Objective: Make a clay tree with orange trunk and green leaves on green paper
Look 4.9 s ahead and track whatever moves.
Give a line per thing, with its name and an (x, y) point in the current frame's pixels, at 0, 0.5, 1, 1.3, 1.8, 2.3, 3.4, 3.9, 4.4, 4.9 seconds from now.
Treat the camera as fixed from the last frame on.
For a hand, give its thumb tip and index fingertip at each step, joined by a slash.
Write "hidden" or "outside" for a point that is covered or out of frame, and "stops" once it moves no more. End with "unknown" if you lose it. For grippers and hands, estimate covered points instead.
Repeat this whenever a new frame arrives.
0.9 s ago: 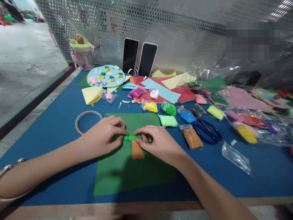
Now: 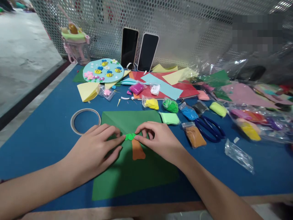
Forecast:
small green clay leaf: (130, 136) (130, 136) (131, 136) (131, 136) (131, 136) (131, 136) hidden hidden (137, 140) (134, 142)
left hand: (120, 146)/(126, 139) (121, 146)/(128, 138) (125, 144)/(131, 133) (125, 143)/(130, 132) (125, 143)/(131, 132) (122, 142)/(128, 136) (127, 147)/(137, 137) (128, 148)/(138, 136) (126, 143)/(138, 136) (128, 148)/(139, 137)
right hand: (136, 136)/(136, 135) (135, 137)/(136, 135) (134, 136)/(134, 135) (136, 134)/(134, 134) (138, 134)/(133, 135) (142, 136)/(130, 136) (144, 134)/(135, 130) (147, 133)/(140, 136) (146, 134)/(139, 138) (166, 125)/(157, 117)

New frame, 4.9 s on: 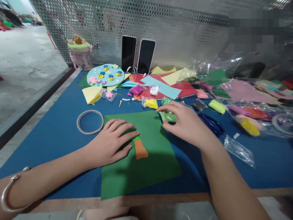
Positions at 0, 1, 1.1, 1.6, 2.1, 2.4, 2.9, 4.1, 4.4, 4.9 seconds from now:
plastic bag of bright green clay: (168, 102) (159, 111) (156, 111) (154, 117) (154, 118) (155, 113) (155, 116) (176, 108) stops
small lump of green clay: hidden hidden hidden hidden hidden hidden (142, 110) (150, 110) (153, 110) (153, 107)
left hand: (130, 144)/(139, 134) (150, 109)/(153, 105) (149, 113)/(153, 106) (145, 115)/(144, 114) (145, 118)/(144, 118) (144, 104)/(143, 106) (145, 108)/(145, 108) (151, 113)/(166, 102) (151, 108)/(156, 105) (148, 106)/(157, 99)
right hand: (165, 122)/(156, 116) (154, 113)/(153, 107) (152, 115)/(151, 110) (147, 120)/(150, 115) (146, 118)/(155, 116) (153, 112)/(162, 112) (152, 113)/(154, 111) (159, 107)/(157, 99) (154, 109)/(153, 100) (155, 108)/(149, 107)

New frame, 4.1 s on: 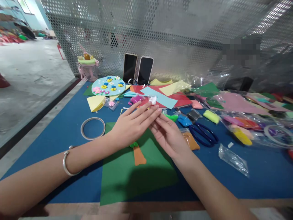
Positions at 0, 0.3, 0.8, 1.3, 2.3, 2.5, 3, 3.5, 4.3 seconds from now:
small lump of green clay: (148, 119) (150, 119) (150, 116) hidden hidden (162, 115) (154, 118) (152, 119) (152, 117)
left hand: (148, 121)/(161, 113) (148, 117)/(153, 115) (146, 115)/(154, 109) (149, 122)/(156, 118) (183, 123)/(176, 99) (164, 117)/(167, 98) (156, 119)/(160, 114) (152, 118)/(152, 116) (151, 114)/(152, 114)
right hand: (155, 117)/(153, 110) (151, 118)/(150, 110) (152, 117)/(147, 116) (161, 111)/(151, 112) unknown

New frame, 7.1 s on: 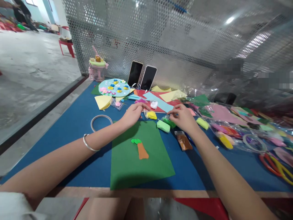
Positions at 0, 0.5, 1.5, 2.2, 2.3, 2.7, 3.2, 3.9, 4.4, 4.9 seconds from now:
plastic bag of bright green clay: (168, 120) (163, 114) hidden hidden hidden hidden hidden (147, 115) stops
left hand: (141, 108)/(150, 110) (153, 118)/(152, 106) (142, 116)/(145, 110) (146, 112)/(158, 105) (149, 116)/(162, 108) (154, 121)/(162, 108) (155, 119)/(158, 116) (156, 120)/(158, 117) (155, 120)/(159, 115) (156, 126)/(165, 117)
right hand: (170, 115)/(167, 115) (165, 108)/(165, 108) (148, 117)/(141, 114) (155, 110)/(151, 107) (156, 113)/(152, 109) (157, 117)/(156, 115) (159, 116)/(153, 117) (157, 118)/(154, 118) (158, 117)/(155, 117) (170, 112)/(152, 113)

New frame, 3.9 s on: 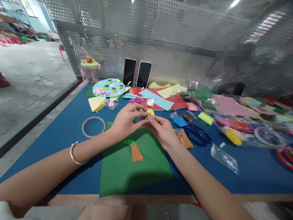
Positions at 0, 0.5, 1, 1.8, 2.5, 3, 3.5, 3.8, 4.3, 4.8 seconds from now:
small lump of green clay: (147, 118) (147, 117) hidden hidden hidden hidden hidden hidden hidden (161, 137)
left hand: (147, 118)/(150, 115) (147, 118)/(150, 113) (148, 125)/(157, 115) (169, 148)/(167, 123) (168, 143)/(168, 121) (160, 130)/(164, 117) (167, 145)/(172, 134) (171, 157)/(172, 130) (166, 146)/(170, 129) (163, 140)/(166, 133)
right hand: (148, 116)/(145, 116) (149, 116)/(146, 115) (160, 109)/(142, 112) (186, 105)/(156, 101) (186, 106)/(155, 99) (185, 105)/(155, 99) (182, 108)/(154, 101) (182, 108)/(155, 100) (180, 108)/(153, 102) (173, 107)/(145, 105)

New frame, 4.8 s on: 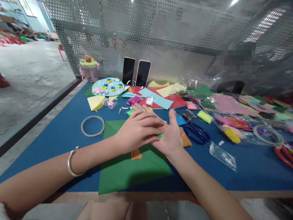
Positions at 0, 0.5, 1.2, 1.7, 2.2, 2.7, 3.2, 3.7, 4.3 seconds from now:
small lump of green clay: (160, 135) (160, 134) (149, 116) (149, 116) (147, 118) (147, 119) (145, 116) stops
left hand: (161, 138)/(164, 131) (161, 134)/(162, 129) (150, 119)/(152, 115) (148, 117)/(150, 115) (149, 120)/(152, 116) (148, 121)/(153, 118) (147, 118)/(151, 113) stops
right hand: (171, 106)/(143, 103) (171, 105)/(145, 105) (147, 117)/(142, 116) (149, 115)/(146, 115) (146, 119)/(143, 118) (144, 120)/(143, 118) (146, 117)/(145, 116) (153, 111)/(144, 116) (150, 115)/(148, 116)

